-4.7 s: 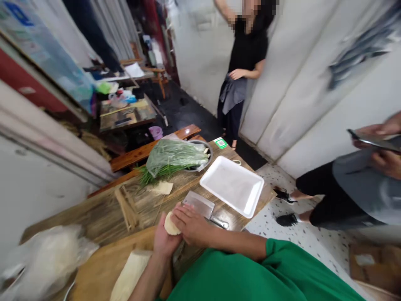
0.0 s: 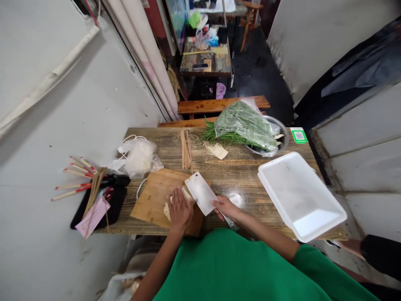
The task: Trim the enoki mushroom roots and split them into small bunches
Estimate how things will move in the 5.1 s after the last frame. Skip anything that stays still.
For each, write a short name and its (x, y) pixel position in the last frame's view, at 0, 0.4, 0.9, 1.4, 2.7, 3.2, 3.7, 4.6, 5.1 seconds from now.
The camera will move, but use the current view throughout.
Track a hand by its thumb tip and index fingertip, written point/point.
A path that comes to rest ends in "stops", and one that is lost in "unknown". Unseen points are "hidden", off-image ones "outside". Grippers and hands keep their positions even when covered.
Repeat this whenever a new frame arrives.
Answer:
steel cleaver: hidden (204, 193) (205, 193) (205, 194) (197, 189) (198, 191) (201, 195) (193, 196) (193, 196)
large enoki mushroom bunch: (178, 203) (182, 195) (185, 194) (185, 196) (182, 197) (181, 198) (179, 197) (178, 201) (177, 202)
left hand: (191, 199)/(180, 187) (195, 196)/(183, 185) (197, 197)/(185, 186) (198, 197)/(185, 187) (199, 196)/(183, 187) (196, 203)/(182, 192) (196, 201)/(182, 191) unknown

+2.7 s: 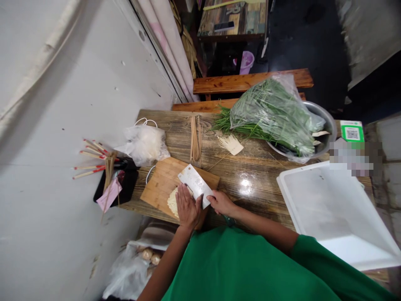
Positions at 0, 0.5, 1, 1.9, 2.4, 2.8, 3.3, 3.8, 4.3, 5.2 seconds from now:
steel cleaver: (200, 189) (201, 192) (204, 195) (195, 195) (195, 196) (201, 197) (198, 199) (195, 200) stops
left hand: (201, 197)/(185, 185) (198, 204)/(183, 191) (198, 202)/(183, 189) unknown
right hand: (209, 197)/(211, 202) (212, 200)/(214, 206) (215, 204)/(217, 208) (207, 205)/(209, 208) (206, 204)/(208, 209) (210, 206)/(212, 211) (208, 209)/(209, 210) (205, 209)/(207, 211) (205, 212)/(206, 215) (205, 212)/(206, 216)

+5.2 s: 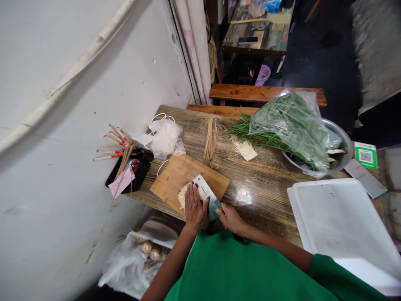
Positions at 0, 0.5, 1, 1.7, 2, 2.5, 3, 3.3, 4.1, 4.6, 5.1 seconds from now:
steel cleaver: (209, 199) (205, 199) (207, 201) (202, 200) (192, 181) (194, 165) (197, 167) (200, 166) (221, 195) stops
narrow enoki mushroom bunch: hidden hidden hidden (193, 193) (179, 173) (183, 161) (188, 162) (187, 161) (188, 165) stops
left hand: (207, 199)/(196, 186) (206, 200)/(193, 187) (206, 203)/(198, 189) (203, 204)/(190, 189) (191, 184)/(178, 167) (188, 164)/(186, 155) (191, 165)/(190, 157) (191, 164)/(190, 157) (210, 197)/(203, 182) unknown
right hand: (218, 210)/(218, 214) (213, 210)/(213, 213) (215, 211)/(217, 216) (212, 213)/(215, 218) (200, 190)/(202, 193) (197, 170)/(199, 171) (201, 172)/(202, 173) (204, 169)/(206, 171) (228, 206)/(230, 211) stops

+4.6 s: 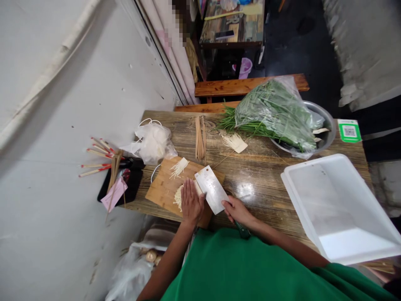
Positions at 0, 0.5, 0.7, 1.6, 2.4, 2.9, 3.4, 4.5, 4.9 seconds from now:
steel cleaver: (214, 193) (213, 191) (213, 192) (210, 190) (210, 195) (205, 191) (212, 197) (204, 198) (205, 199)
right hand: (222, 203)/(225, 206) (221, 202)/(224, 206) (221, 202)/(223, 205) (218, 200)/(220, 204) (217, 203)/(219, 206) (214, 199)/(217, 203) (218, 206)/(221, 210) (213, 206)/(215, 210) (213, 207)/(215, 210)

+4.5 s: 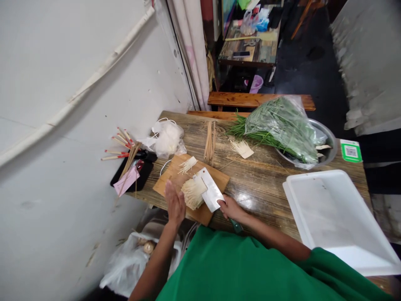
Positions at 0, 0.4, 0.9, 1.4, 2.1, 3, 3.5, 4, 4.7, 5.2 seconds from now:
steel cleaver: (211, 192) (211, 196) (216, 197) (213, 197) (209, 198) (161, 201) (101, 237) outside (255, 203) (260, 199)
wide flat enoki mushroom bunch: hidden hidden hidden (198, 185) (198, 187) (154, 193) (152, 187) (156, 177) (180, 171) (192, 167)
left hand: (183, 194)/(173, 183) (194, 195)/(185, 183) (205, 193)/(196, 180) (204, 192)/(194, 180) (206, 196)/(196, 182) unknown

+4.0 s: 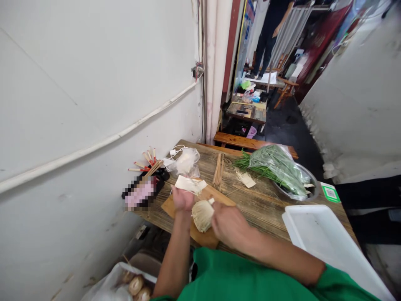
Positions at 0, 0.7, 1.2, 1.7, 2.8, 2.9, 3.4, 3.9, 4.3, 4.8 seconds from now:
steel cleaver: (212, 203) (273, 219) (280, 217) hidden (273, 216) (273, 215) (271, 220) stops
wide flat enoki mushroom bunch: (189, 185) (206, 184) (219, 181) (221, 179) (195, 187) (198, 187) (195, 188) (188, 197) (190, 198) (206, 193)
left hand: (178, 185)/(190, 174) (206, 177)/(212, 175) (219, 173)/(225, 173) (221, 171)/(228, 171) (200, 184)/(201, 183) (201, 182)/(203, 181) (196, 182)/(199, 177) (188, 189)/(189, 183) (192, 190)/(191, 184) (210, 185)/(211, 182)
right hand: (215, 219)/(215, 215) (266, 239)/(266, 228) (266, 234)/(269, 225) unknown

